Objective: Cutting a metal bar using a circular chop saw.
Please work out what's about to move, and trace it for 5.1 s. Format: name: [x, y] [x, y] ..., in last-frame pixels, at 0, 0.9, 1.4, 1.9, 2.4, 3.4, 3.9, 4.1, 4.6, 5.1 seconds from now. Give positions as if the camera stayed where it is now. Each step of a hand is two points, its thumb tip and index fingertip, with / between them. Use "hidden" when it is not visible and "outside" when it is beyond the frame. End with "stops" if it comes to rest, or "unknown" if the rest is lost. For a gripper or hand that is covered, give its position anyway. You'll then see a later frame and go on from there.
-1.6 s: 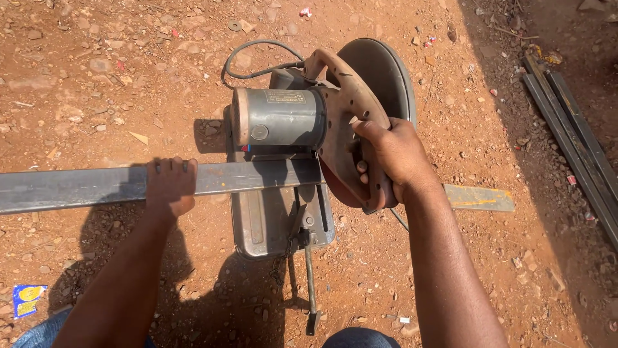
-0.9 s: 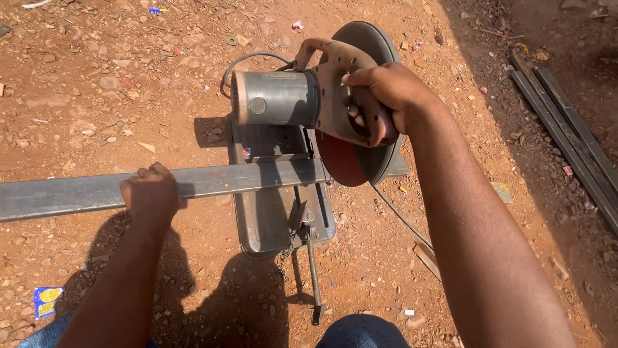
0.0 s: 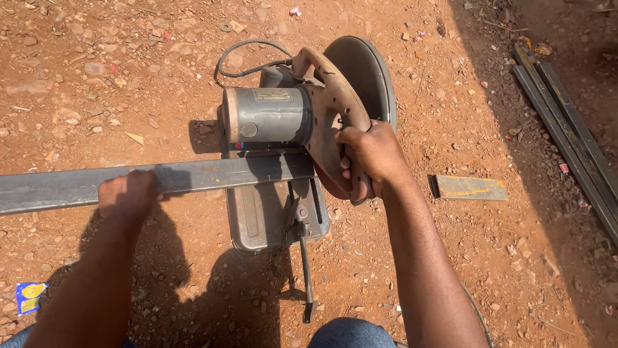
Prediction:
long grey rectangular metal bar: [198, 176] [198, 174] [192, 173] [191, 170] [199, 173] [194, 161] [202, 166] [204, 169] [203, 176] [239, 197]
chop saw head with grey motor and brown handle: [326, 116] [325, 119] [326, 124] [332, 130] [332, 133] [331, 120] [333, 120] [330, 121] [331, 97] [292, 96]
left hand: [153, 196]/[148, 192] [145, 198]/[131, 189] [143, 198]/[130, 185] [141, 185]/[132, 180] [144, 193]/[139, 169] [156, 178]/[146, 157] [163, 180]/[160, 167] [165, 178]/[160, 163] [163, 196]/[167, 161] [254, 153]/[254, 130]
right hand: [339, 135]/[340, 142] [331, 144]/[331, 152] [331, 149]/[330, 153] [333, 155]/[333, 159] [334, 155]/[335, 159] [336, 141]/[336, 148] [335, 145]/[334, 151] [334, 144]/[334, 150] [338, 61]/[340, 80] [313, 54]/[315, 59]

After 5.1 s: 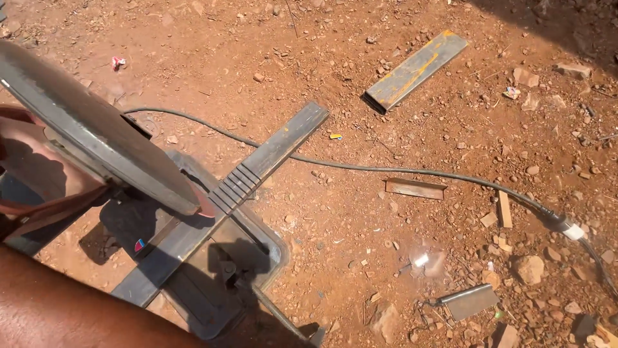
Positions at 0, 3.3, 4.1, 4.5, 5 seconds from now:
long grey rectangular metal bar: [145, 280] outside [122, 239] [96, 237] [113, 243]
chop saw head with grey motor and brown handle: [63, 155] [183, 23] [134, 41] [127, 30] [143, 55]
left hand: [114, 231]/[108, 202] outside [113, 264]/[101, 237] [96, 263]/[83, 233] [92, 277]/[79, 233]
right hand: [38, 89]/[56, 91] outside outside outside outside

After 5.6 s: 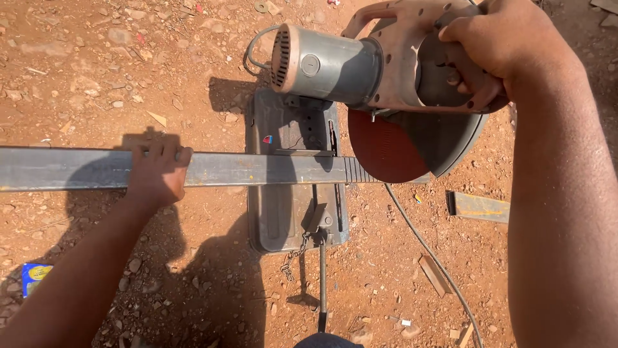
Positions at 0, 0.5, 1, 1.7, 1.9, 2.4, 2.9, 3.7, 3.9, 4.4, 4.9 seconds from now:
long grey rectangular metal bar: [208, 169] [208, 166] [210, 165] [212, 163] [211, 161] [214, 164] [213, 160] [223, 156] [221, 157] [221, 157] [225, 154]
chop saw head with grey motor and brown handle: [396, 75] [380, 110] [384, 114] [377, 119] [373, 102] [373, 107] [372, 112] [373, 107] [370, 106] [368, 110] [366, 112]
left hand: [170, 180]/[186, 151] [168, 174]/[187, 147] [174, 172]/[191, 144] [175, 172]/[192, 144] [177, 176]/[189, 141] [163, 173]/[162, 149] [169, 169]/[164, 151] [161, 179]/[153, 149] [160, 179]/[151, 150] stops
right hand: [451, 33]/[464, 19] [418, 126]/[421, 120] [414, 137]/[412, 129] [403, 141]/[400, 139] [406, 105]/[401, 110] [402, 107]/[397, 111] [391, 132]/[388, 138] [381, 141]/[379, 151] [380, 141]/[379, 148] [378, 146]/[379, 149] [375, 150]/[377, 150]

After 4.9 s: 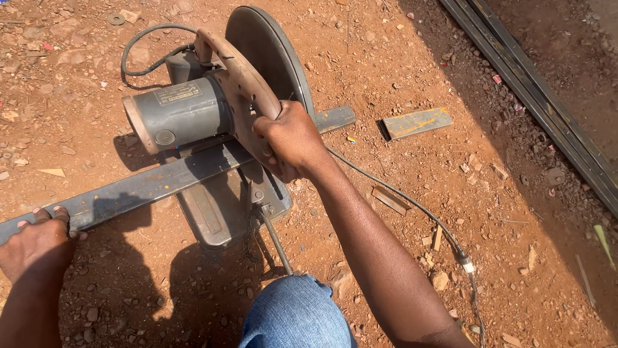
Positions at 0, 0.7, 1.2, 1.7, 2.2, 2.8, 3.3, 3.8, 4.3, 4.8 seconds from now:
long grey rectangular metal bar: [145, 187] [142, 180] [145, 188] [150, 185] [149, 188] [151, 195] [146, 196] [140, 199] [138, 190] [142, 189]
chop saw head with grey motor and brown handle: [232, 95] [231, 91] [232, 85] [238, 93] [237, 95] [236, 99] [227, 76] [223, 79] [225, 86] [226, 88]
left hand: [86, 238]/[60, 220] [85, 233]/[57, 215] [92, 215]/[78, 189] [99, 210]/[88, 187] [120, 223]/[101, 199] [110, 217]/[100, 193] [121, 206]/[112, 189] [128, 217]/[126, 182] [125, 214]/[123, 185] [126, 208]/[125, 183]
right hand: [259, 128]/[264, 126] [262, 132]/[266, 127] [251, 108]/[258, 120] [263, 123]/[269, 128] [258, 128]/[265, 131] [261, 114]/[266, 124] [245, 61]/[255, 75] [246, 60]/[253, 72] [253, 94]/[256, 101] [254, 99]/[256, 106]

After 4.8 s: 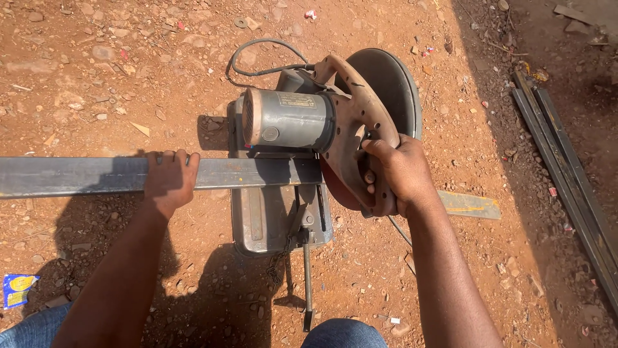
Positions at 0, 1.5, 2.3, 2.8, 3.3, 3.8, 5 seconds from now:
left hand: [183, 184]/[191, 162] [147, 189]/[150, 176] [149, 184]/[142, 166] [144, 183]/[140, 168] [150, 183]/[142, 167] [149, 184]/[141, 166] [173, 173]/[162, 155]
right hand: [368, 143]/[363, 148] [371, 142]/[366, 153] [366, 146]/[363, 153] [361, 149]/[361, 152] [361, 152]/[360, 155] [357, 158]/[357, 160] [362, 147]/[360, 155]

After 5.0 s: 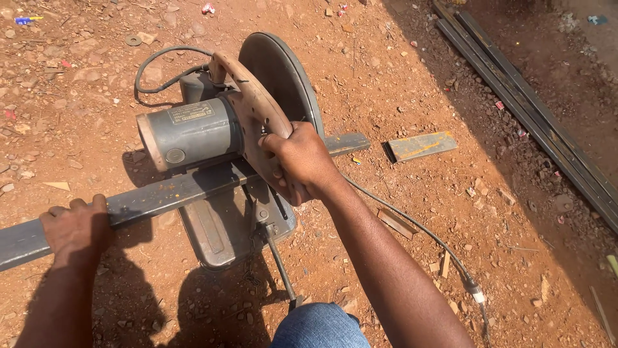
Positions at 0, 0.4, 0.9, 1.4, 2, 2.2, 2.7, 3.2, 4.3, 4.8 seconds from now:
long grey rectangular metal bar: [151, 200] [151, 204] [149, 204] [146, 203] [145, 204] [143, 203] [136, 205] [135, 206] [142, 201] [140, 201]
chop saw head with grey motor and brown handle: [243, 114] [245, 115] [245, 100] [241, 94] [245, 109] [239, 113] [241, 91] [243, 114] stops
left hand: [112, 220]/[95, 206] [130, 227]/[112, 209] [137, 230]/[109, 202] [134, 219]/[127, 201] [131, 212]/[129, 192] [128, 213]/[126, 189] [100, 240]/[83, 215] [108, 234]/[95, 219] [102, 229]/[96, 227] [104, 232]/[97, 230]
right hand: [265, 141]/[271, 147] [267, 139]/[271, 149] [259, 90]/[266, 107] [255, 72]/[268, 90] [264, 114]/[268, 126] [262, 121]/[268, 134] [256, 69]/[262, 80] [268, 121]/[271, 127] [268, 136]/[269, 143] [267, 138]/[271, 146]

